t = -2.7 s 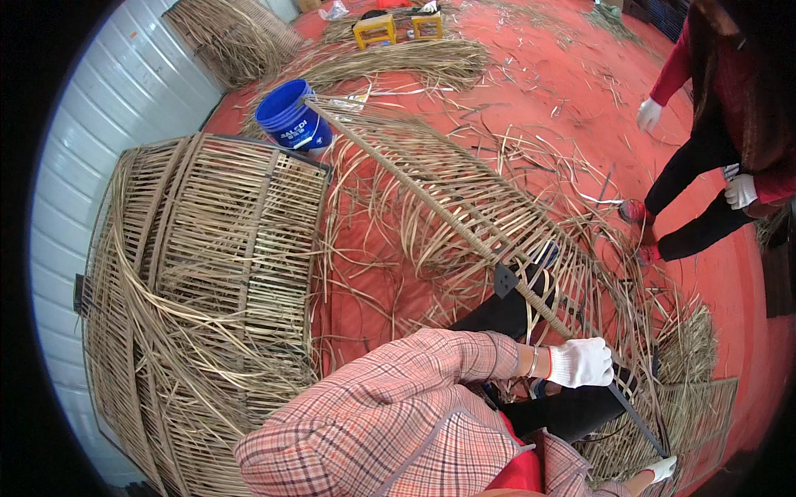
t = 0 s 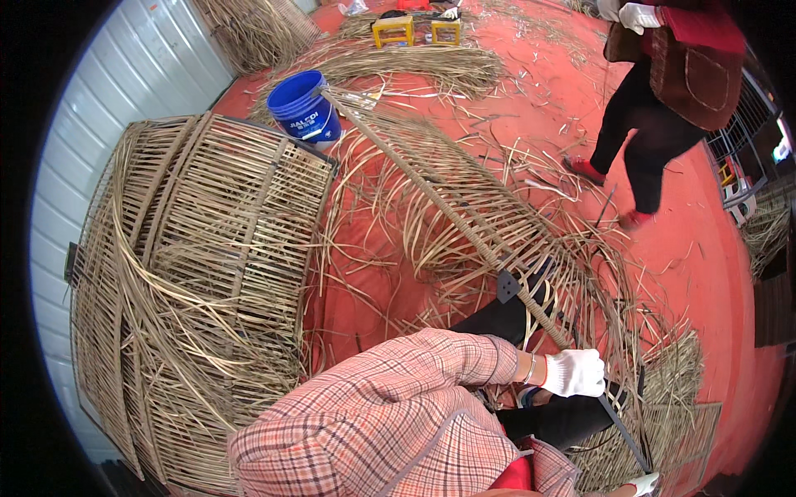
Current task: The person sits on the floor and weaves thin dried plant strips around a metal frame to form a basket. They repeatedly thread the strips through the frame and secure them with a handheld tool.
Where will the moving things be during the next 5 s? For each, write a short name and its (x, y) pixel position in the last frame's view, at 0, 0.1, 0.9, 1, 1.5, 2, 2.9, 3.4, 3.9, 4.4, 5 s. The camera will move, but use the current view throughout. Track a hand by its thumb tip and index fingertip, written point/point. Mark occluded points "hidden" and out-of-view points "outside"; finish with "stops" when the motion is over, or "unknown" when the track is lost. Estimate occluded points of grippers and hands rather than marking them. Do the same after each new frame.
partly woven metal basket frame: (516, 255) (516, 254) (517, 249) (517, 249) (518, 251) (520, 247) (563, 204) stops
left hand: (587, 391)/(595, 383) (588, 392)/(595, 385) (589, 390)/(594, 384) (588, 391)/(594, 385) (589, 390)/(591, 386) (598, 386)/(600, 381) (687, 301)/(685, 295) stops
right hand: (660, 470)/(655, 476) (660, 470)/(655, 475) (667, 459)/(662, 467) (668, 458)/(662, 466) (670, 458)/(665, 467) (678, 454)/(673, 464) (648, 423)/(655, 417) (632, 406)/(639, 402) stops

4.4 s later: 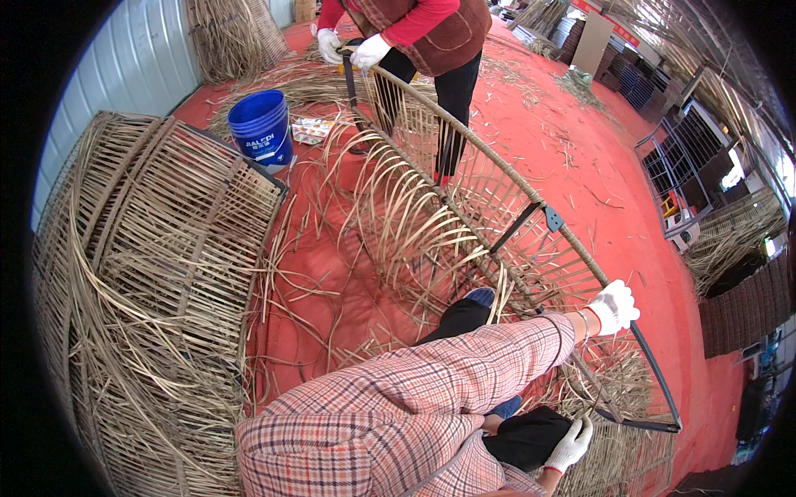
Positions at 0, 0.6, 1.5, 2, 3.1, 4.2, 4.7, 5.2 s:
partly woven metal basket frame: (505, 236) (507, 235) (506, 235) (495, 245) (480, 288) (500, 314) (554, 343) (578, 342)
thin tan weaving strip: hidden hidden hidden hidden hidden hidden (582, 374) (592, 356)
left hand: (626, 326)/(624, 319) (626, 323)/(625, 318) (626, 322)/(624, 319) (613, 340)/(613, 334) (551, 399)/(554, 388) (543, 397)/(547, 383) (583, 351)/(589, 338) (611, 345)/(622, 333)
right hand: (581, 421)/(585, 418) (580, 422)/(583, 419) (580, 422)/(582, 419) (583, 420)/(585, 417) (572, 421)/(580, 422) (562, 427)/(575, 426) (583, 400)/(594, 391) (587, 364)/(593, 360)

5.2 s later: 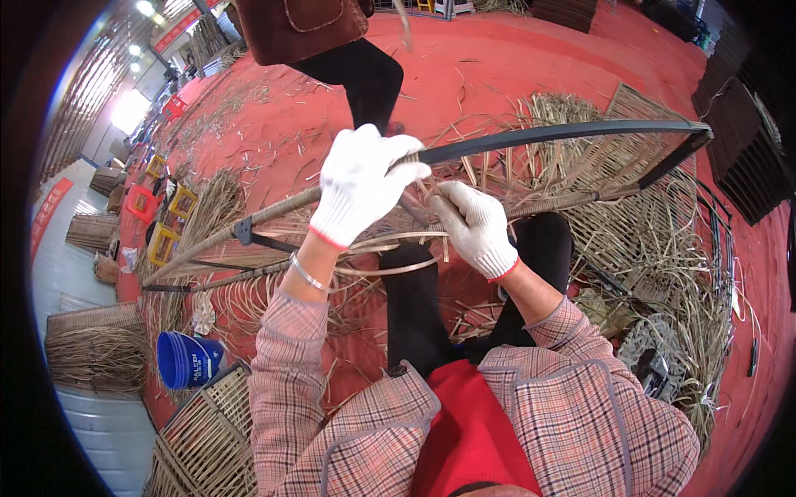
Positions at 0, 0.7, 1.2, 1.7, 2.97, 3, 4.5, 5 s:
partly woven metal basket frame: (392, 209) (407, 209) (420, 204) (424, 187) (420, 178) (421, 178) (430, 180) (425, 173)
thin tan weaving strip: (425, 193) (431, 132) (442, 77) (482, 122) (513, 114) (513, 106) (489, 36) (587, 67)
left hand: (418, 169)/(411, 152) (432, 161)/(422, 132) (449, 129)/(443, 110) (460, 120)/(453, 106) (462, 115)/(454, 89) (462, 115)/(455, 87) (451, 111)/(451, 86) (439, 95)/(444, 65)
right hand: (431, 201)/(433, 192) (432, 104)/(431, 94) (446, 64)/(453, 56) (467, 138)/(470, 111) (548, 131)/(541, 140) (552, 117)/(548, 124) (524, 25)/(534, 24) (705, 130)/(710, 141)

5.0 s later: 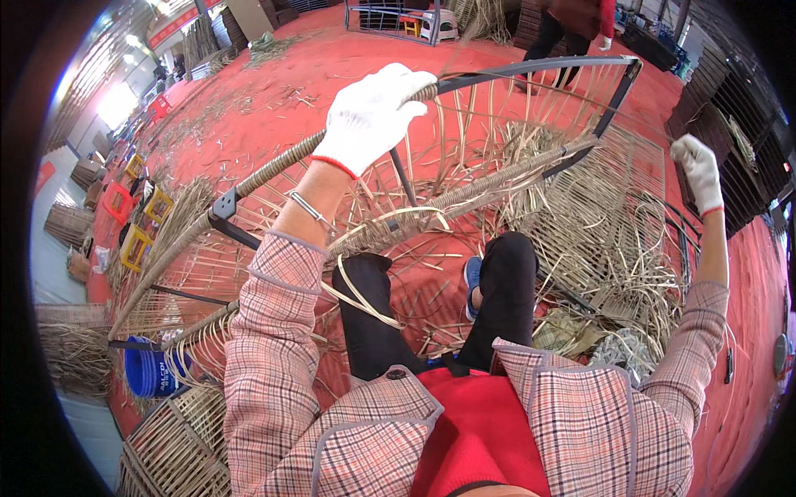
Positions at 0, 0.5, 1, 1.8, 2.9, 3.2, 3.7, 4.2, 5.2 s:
partly woven metal basket frame: (400, 180) (377, 158) (382, 165) (387, 172) (394, 177) (398, 173) (417, 163) (418, 155) (397, 181)
thin tan weaving strip: (560, 89) (505, 88) (501, 32) (478, 55) (429, 120) (435, 120) (430, 177) (442, 171) (474, 54)
left hand: (419, 107)/(427, 80) (378, 81)/(384, 57) (393, 97)/(393, 71) (405, 112)/(386, 84) (412, 111)/(406, 86) (412, 112)/(405, 89) (415, 156)/(409, 123) (418, 140)/(415, 106) (407, 113)/(417, 96)
right hand: (671, 144)/(676, 155) (662, 261)/(667, 262) (401, 143)/(407, 108) (399, 108)/(389, 99) (429, 163)/(434, 136) (431, 161)/(436, 134) (423, 178)/(423, 172) (450, 203)/(452, 200) (431, 175)/(421, 143)

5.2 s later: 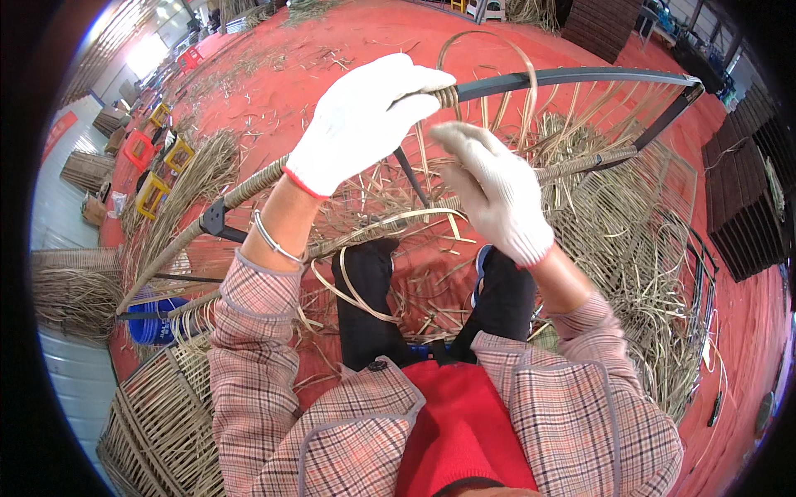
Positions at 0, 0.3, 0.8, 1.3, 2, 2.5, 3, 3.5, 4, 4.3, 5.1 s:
partly woven metal basket frame: (408, 176) (406, 171) (411, 171) (446, 160) (434, 163) (431, 165) (437, 169) (378, 151) (385, 159) (372, 150) (358, 146)
thin tan weaving strip: (512, 47) (513, 53) (502, 81) (520, 71) (513, 92) (521, 95) (523, 106) (489, 84) (525, 98) (544, 110) (406, 108)
left hand: (429, 104)/(442, 86) (419, 95)/(441, 82) (411, 92)/(430, 73) (452, 98)/(452, 65) (447, 93)/(447, 71) (451, 89)/(449, 72) (450, 94)/(461, 63) (435, 188)/(438, 176) (380, 178)/(380, 178) (444, 185)/(445, 164) (448, 155)/(438, 155)
right hand: (447, 173)/(440, 138) (442, 95)/(465, 64) (447, 133)/(444, 130) (472, 151)/(467, 153) (452, 145)/(445, 149) (445, 135)/(440, 146) (445, 153)/(441, 172) (438, 156)/(438, 166) (438, 158)/(438, 162) (443, 165)/(441, 165) (459, 140)/(457, 127)

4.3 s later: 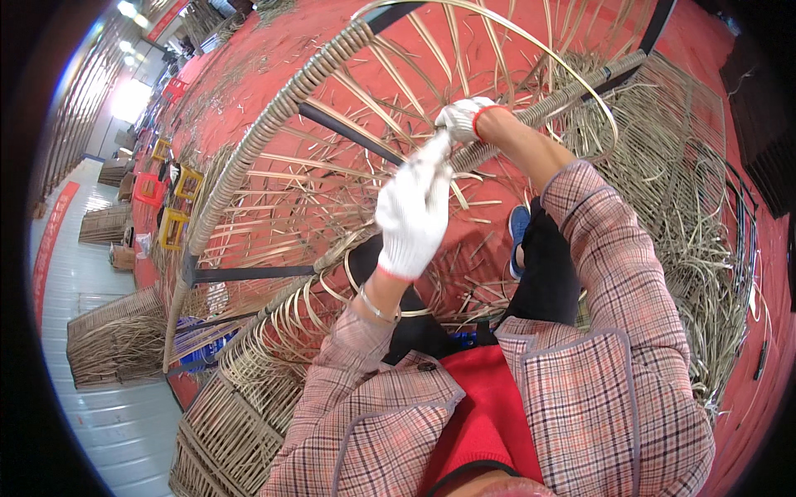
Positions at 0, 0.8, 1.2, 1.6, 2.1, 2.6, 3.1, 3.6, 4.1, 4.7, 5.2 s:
partly woven metal basket frame: (361, 139) (336, 145) (328, 105) (344, 111) (353, 119) (358, 107) (354, 121) (355, 114) (362, 137) stops
thin tan weaving strip: (547, 52) (380, 87) (370, 60) (375, 75) (410, 94) (425, 95) (414, 108) (418, 95) (468, 234) (442, 210) (432, 171)
left hand: (441, 172)/(438, 146) (445, 128)/(434, 129) (426, 98)/(421, 100) (448, 120)/(433, 109) (460, 136)/(447, 119) (457, 129)/(445, 116) (457, 144)/(443, 125) (463, 145)/(437, 125) (451, 190)/(447, 141) (419, 178)/(429, 132) (425, 195)/(420, 168)
right hand: (445, 137)/(443, 136) (452, 109)/(446, 94) (440, 137)/(436, 130) (447, 169)/(445, 171) (461, 190)/(464, 190) (476, 215)/(476, 210) (465, 222)/(470, 223) (471, 226)/(474, 226) (449, 173)/(457, 161) (427, 182)/(424, 173) (428, 147)/(434, 144)

